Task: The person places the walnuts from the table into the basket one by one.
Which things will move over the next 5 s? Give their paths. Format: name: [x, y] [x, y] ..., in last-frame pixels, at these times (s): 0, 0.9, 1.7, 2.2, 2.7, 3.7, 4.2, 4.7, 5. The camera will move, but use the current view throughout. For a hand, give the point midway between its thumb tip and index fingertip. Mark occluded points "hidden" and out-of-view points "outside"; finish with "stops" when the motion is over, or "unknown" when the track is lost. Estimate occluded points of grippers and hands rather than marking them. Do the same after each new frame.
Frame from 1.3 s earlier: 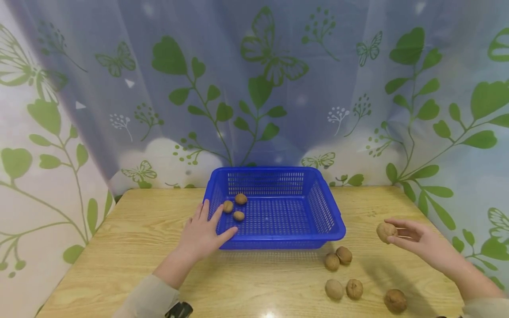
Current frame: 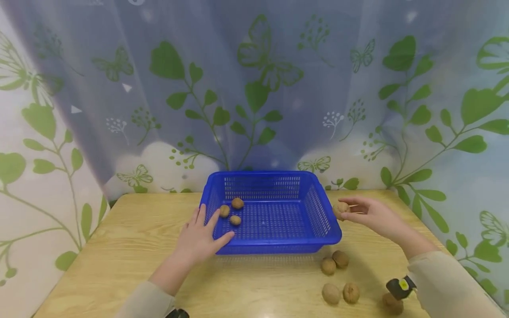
brown walnut: [341, 210] [306, 190] [276, 181] [264, 184] [258, 189] [251, 223] stops
right hand: [336, 203] [303, 186] [275, 178] [263, 181] [258, 186] [305, 184] [339, 209] [339, 240] [335, 251]

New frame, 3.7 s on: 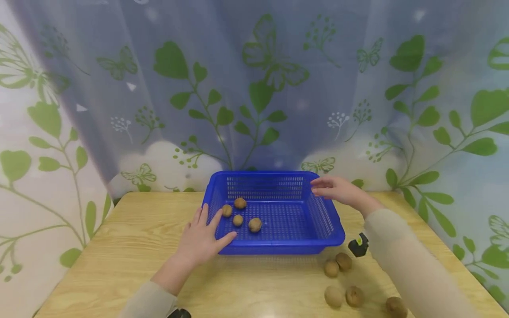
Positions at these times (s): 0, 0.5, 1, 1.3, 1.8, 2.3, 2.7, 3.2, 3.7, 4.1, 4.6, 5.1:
brown walnut: [344, 261] [344, 261] [344, 261] [344, 261] [347, 261] [355, 251] [358, 251] [363, 243] [361, 227] [351, 219] [329, 207] [307, 190]
right hand: [309, 185] [343, 211] [343, 242] [338, 254] [341, 255] [349, 244] [354, 244] [358, 235] [358, 220] [348, 213] [325, 202] [304, 187]

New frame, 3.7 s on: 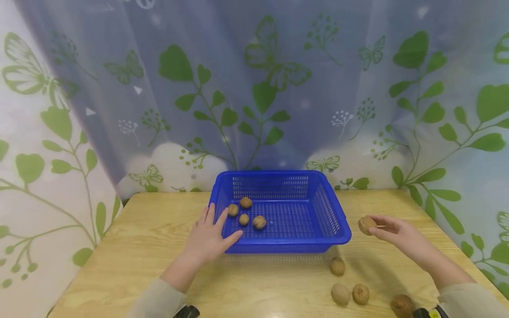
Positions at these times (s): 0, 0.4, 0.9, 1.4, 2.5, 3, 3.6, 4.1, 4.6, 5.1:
brown walnut: [367, 225] [356, 217] [334, 205] [312, 189] [275, 183] [270, 186] [252, 208] stops
right hand: [363, 218] [353, 211] [330, 200] [309, 186] [275, 181] [270, 184] [277, 176] [298, 169] [320, 183] [354, 215]

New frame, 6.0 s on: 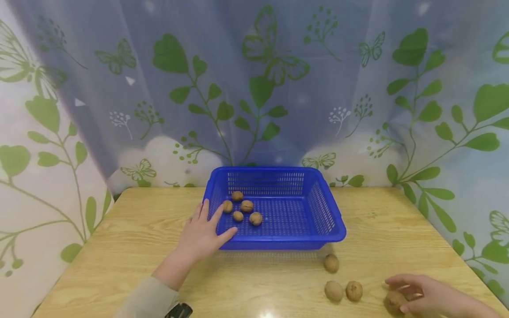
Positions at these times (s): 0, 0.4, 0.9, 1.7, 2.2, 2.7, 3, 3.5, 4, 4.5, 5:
dark brown walnut: [394, 301] [395, 301] [387, 281] [379, 266] [379, 258] [374, 247] [370, 238] [354, 220] [332, 199] [315, 182] [297, 170]

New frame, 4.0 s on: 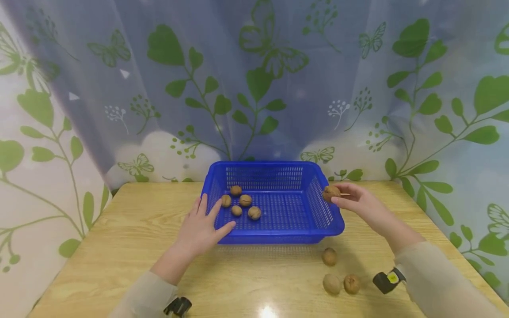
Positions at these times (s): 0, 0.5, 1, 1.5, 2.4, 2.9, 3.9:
dark brown walnut: [331, 193] [314, 177] [296, 165] [283, 162] [271, 177] [259, 192] [259, 192]
right hand: [327, 190] [310, 174] [294, 164] [283, 162] [273, 176] [278, 167] [333, 199]

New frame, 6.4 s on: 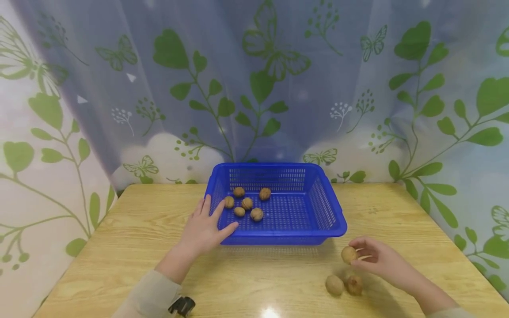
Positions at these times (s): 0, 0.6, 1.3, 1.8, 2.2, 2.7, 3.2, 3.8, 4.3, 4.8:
light brown walnut: [349, 254] [354, 237] [343, 224] [335, 217] [328, 209] [313, 194] [299, 179] [290, 171] [283, 171] [287, 183]
right hand: [345, 249] [350, 231] [341, 219] [333, 212] [325, 204] [311, 191] [298, 177] [288, 169] [284, 171] [286, 180]

